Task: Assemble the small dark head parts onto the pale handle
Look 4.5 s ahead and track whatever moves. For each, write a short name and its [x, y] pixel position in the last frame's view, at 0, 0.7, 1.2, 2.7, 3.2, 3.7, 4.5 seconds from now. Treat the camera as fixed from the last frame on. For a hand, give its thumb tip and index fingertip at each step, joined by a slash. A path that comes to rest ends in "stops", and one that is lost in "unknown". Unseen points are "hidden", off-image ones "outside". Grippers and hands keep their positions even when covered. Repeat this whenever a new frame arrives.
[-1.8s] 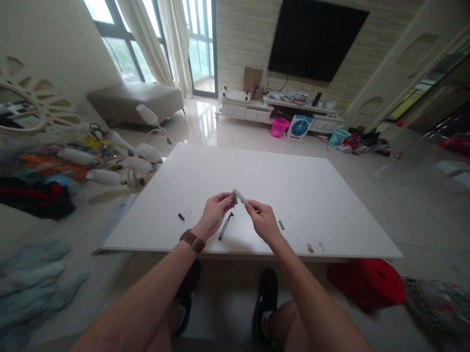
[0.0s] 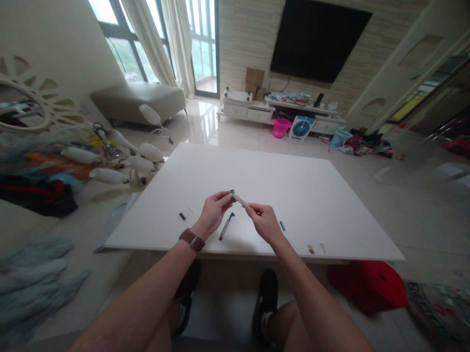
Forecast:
pale toothbrush with dark bristles: [244, 203] [242, 203] [242, 206] [248, 201] [246, 203] [237, 207] [257, 199]
dark razor cartridge with green strip: [233, 195] [231, 193] [230, 194] [237, 198] [233, 195] [232, 194] [241, 201]
left hand: [233, 195]/[231, 194] [232, 194]/[231, 193] [231, 194]/[229, 193] [237, 198]/[235, 196] [233, 195]/[231, 194] [232, 195]/[229, 194] [241, 201]/[239, 200]
right hand: [245, 207]/[241, 215] [245, 206]/[240, 211] [245, 208]/[240, 214] [245, 205]/[241, 210] [243, 207]/[239, 213] [239, 209]/[234, 215] [245, 206]/[246, 205]

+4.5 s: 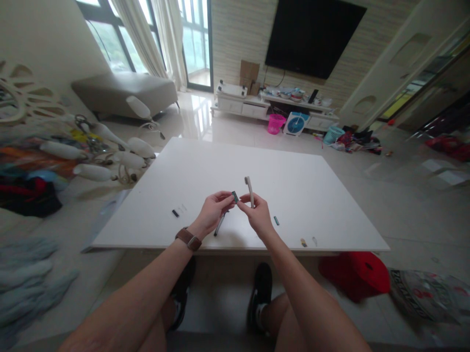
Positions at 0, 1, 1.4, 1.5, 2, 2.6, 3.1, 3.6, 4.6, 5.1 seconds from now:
pale toothbrush with dark bristles: [251, 195] [257, 192] [263, 195] [267, 204] [274, 216] [274, 218] [262, 195] [271, 207] [249, 202] [244, 203]
dark razor cartridge with green strip: [235, 197] [240, 199] [240, 198] [242, 206] [241, 240] [245, 241] [253, 204] [261, 210] hidden hidden
dark razor cartridge with green strip: [175, 213] [175, 213] [175, 213] [175, 213] [175, 213] [175, 213] [175, 213] [175, 213] [183, 215] [185, 217]
left hand: [235, 197]/[233, 196] [237, 199]/[237, 199] [236, 198]/[238, 199] [236, 204]/[237, 206] [226, 249]/[231, 235] [233, 249]/[238, 241] [238, 208]/[239, 213] [228, 221]/[237, 223] [186, 217]/[184, 214] [185, 220]/[185, 216]
right hand: [239, 202]/[240, 201] [244, 199]/[245, 199] [246, 198]/[249, 199] [248, 205]/[251, 206] [255, 252]/[259, 239] [258, 243]/[259, 236] [253, 206]/[254, 205] [268, 218]/[269, 217] [251, 208]/[251, 210] [247, 208]/[247, 211]

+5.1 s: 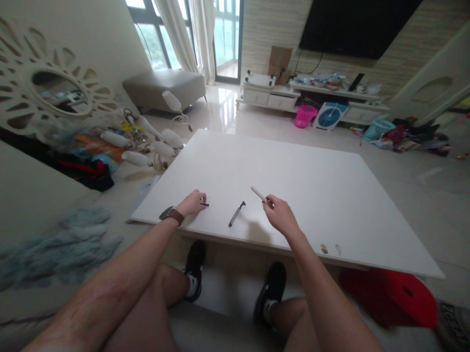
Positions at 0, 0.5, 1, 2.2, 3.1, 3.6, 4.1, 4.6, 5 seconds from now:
pale toothbrush with dark bristles: [262, 198] [260, 199] [257, 193] [258, 192] [249, 197] stops
dark razor cartridge with green strip: [205, 204] [206, 205] [248, 203] [240, 191] [240, 189] [236, 185] [237, 186] [239, 189] [239, 190]
left hand: [204, 207]/[205, 204] [205, 208]/[203, 207] [245, 202]/[244, 206] [243, 193]/[243, 194] [242, 191]/[242, 191] [238, 189]/[238, 188] [240, 190]/[240, 190] [242, 192]/[242, 191] [242, 193]/[244, 192]
right hand: [264, 203]/[264, 206] [263, 204]/[262, 206] [250, 199]/[248, 205] [257, 195]/[254, 199] [250, 197]/[245, 202] stops

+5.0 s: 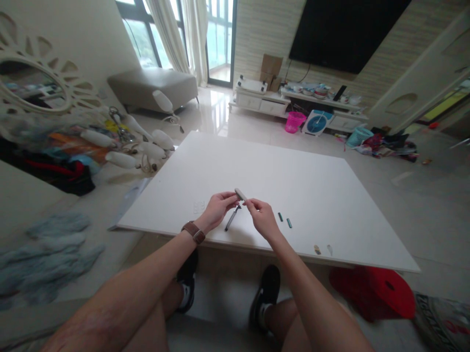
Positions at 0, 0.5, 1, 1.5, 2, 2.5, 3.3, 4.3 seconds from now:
dark razor cartridge with green strip: [238, 195] [237, 194] [237, 194] [233, 189] [232, 188] [232, 187] [235, 192] [238, 194]
left hand: [240, 197]/[241, 196] [240, 197]/[240, 196] [240, 197]/[240, 196] [234, 191]/[233, 191] [232, 190]/[231, 189] [232, 189]/[231, 189] [236, 194]/[236, 194] [240, 197]/[241, 199]

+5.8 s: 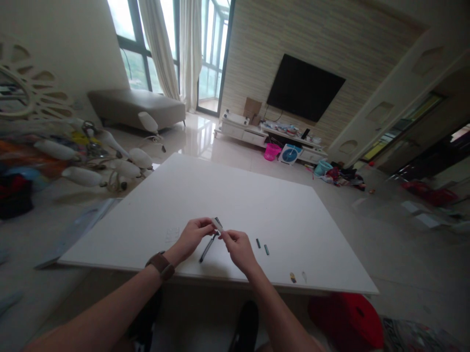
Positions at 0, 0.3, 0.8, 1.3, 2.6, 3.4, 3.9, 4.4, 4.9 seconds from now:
pale toothbrush with dark bristles: [222, 231] [224, 230] [225, 229] [230, 224] [242, 232] [237, 224] [235, 226] [227, 233] [225, 233]
dark razor cartridge with green strip: [218, 222] [217, 223] [218, 224] [218, 221] [229, 233] [227, 233] [220, 228] [217, 223] [216, 222]
left hand: [219, 225]/[221, 227] [220, 224]/[221, 226] [220, 227]/[222, 229] [218, 223]/[220, 223] [222, 240]/[230, 237] [227, 234]/[228, 238] [220, 228]/[220, 232] [217, 225]/[218, 227] [218, 223]/[218, 225]
right hand: [226, 229]/[220, 236] [226, 229]/[220, 235] [225, 230]/[219, 237] [229, 228]/[223, 233] [230, 233]/[233, 227] [228, 233]/[231, 226] [234, 230]/[232, 239] [229, 233]/[227, 244] [227, 232]/[223, 242]

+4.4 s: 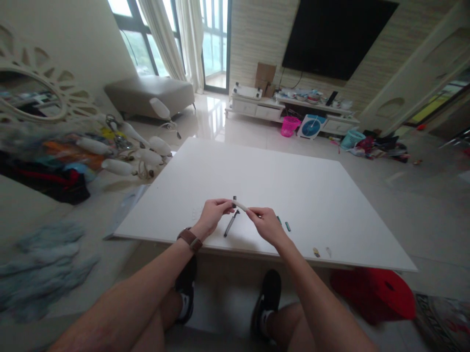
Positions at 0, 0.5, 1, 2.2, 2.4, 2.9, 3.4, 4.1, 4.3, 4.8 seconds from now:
pale toothbrush with dark bristles: [246, 210] [244, 210] [243, 206] [245, 207] [251, 201] [248, 204] [246, 203] [247, 207] [257, 199] [248, 205]
dark razor cartridge with green strip: [235, 201] [234, 201] [234, 199] [236, 201] [240, 201] [245, 208] [242, 205] [236, 202] stops
left hand: [235, 203]/[236, 205] [236, 201]/[236, 203] [236, 201]/[235, 203] [239, 203]/[237, 205] [241, 203]/[240, 204] [244, 207]/[244, 208] [242, 205]/[242, 207] [237, 202]/[237, 203] stops
right hand: [247, 210]/[246, 221] [246, 209]/[242, 218] [244, 208]/[238, 214] [247, 207]/[242, 215] [251, 204]/[246, 211] [250, 204]/[245, 209] [247, 207]/[243, 214] [250, 207]/[248, 211] [255, 203]/[253, 207] [247, 207]/[244, 211]

